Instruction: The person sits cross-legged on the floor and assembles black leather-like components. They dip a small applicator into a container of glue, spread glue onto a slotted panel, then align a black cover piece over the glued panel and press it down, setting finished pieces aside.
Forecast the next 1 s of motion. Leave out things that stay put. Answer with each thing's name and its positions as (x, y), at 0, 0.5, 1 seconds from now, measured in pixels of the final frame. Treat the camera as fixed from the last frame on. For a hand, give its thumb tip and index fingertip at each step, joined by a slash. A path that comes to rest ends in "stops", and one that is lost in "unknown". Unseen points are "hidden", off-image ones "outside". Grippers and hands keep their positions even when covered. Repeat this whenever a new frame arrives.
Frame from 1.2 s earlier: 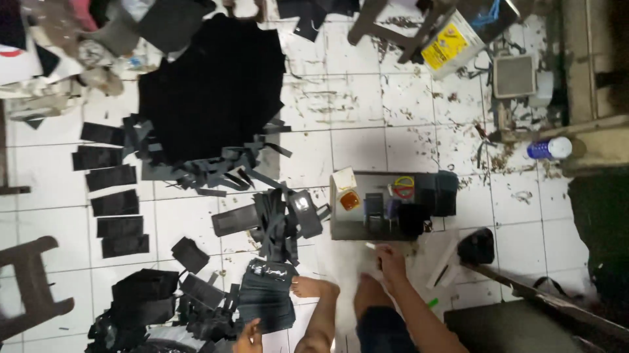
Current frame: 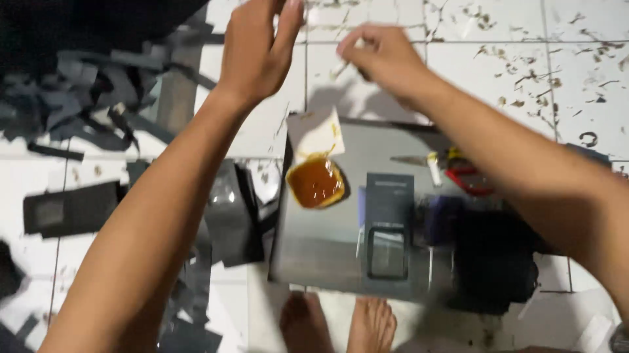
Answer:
small white cigarette-like stick: (342, 67) (372, 137) (335, 208)
right hand: (342, 52)/(339, 53) (366, 149)/(366, 141) (343, 195)/(337, 198)

